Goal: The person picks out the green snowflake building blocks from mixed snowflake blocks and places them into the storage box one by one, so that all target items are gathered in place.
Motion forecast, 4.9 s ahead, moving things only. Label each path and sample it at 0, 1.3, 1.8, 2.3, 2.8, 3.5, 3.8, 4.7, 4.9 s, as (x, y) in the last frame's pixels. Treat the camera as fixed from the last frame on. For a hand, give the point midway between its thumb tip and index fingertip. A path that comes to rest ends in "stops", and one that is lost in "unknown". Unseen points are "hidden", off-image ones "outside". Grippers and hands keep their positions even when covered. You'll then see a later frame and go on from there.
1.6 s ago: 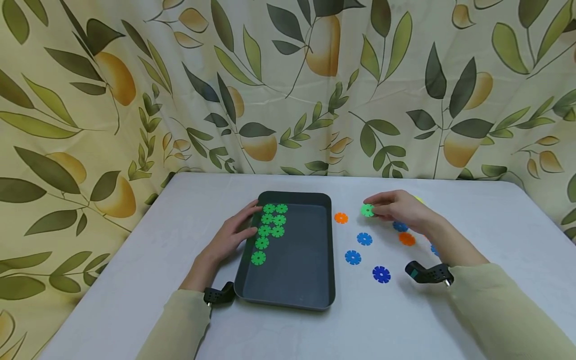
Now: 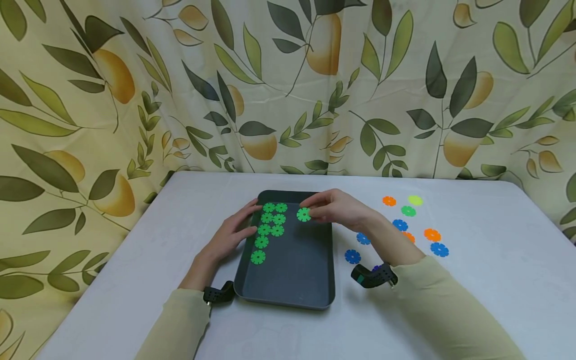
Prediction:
green snowflake block: (304, 215) (275, 238) (274, 241) stops
right hand: (315, 209) (286, 232) (286, 234) (290, 231) (292, 231) (306, 216) (318, 213) (376, 200) (386, 198)

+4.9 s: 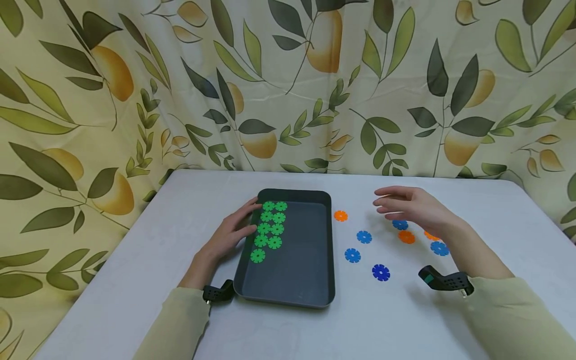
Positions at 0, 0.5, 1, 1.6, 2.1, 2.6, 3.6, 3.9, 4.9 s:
green snowflake block: (408, 210) (408, 210) (408, 210) (408, 210) (408, 209) (408, 209) (408, 210) (407, 210) (395, 203)
right hand: (386, 197) (407, 192) (418, 192) (418, 199) (417, 204) (417, 207) (416, 209) (416, 209) (404, 199)

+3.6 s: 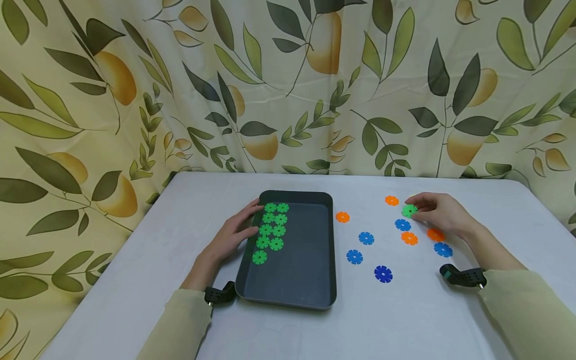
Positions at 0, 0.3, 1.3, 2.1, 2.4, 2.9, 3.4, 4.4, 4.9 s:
green snowflake block: (409, 211) (409, 211) (396, 204) (354, 212) (338, 215) (309, 220) (287, 234) (274, 256) (273, 258)
right hand: (418, 210) (419, 210) (406, 199) (364, 206) (349, 209) (321, 216) (299, 229) (287, 252) (285, 250)

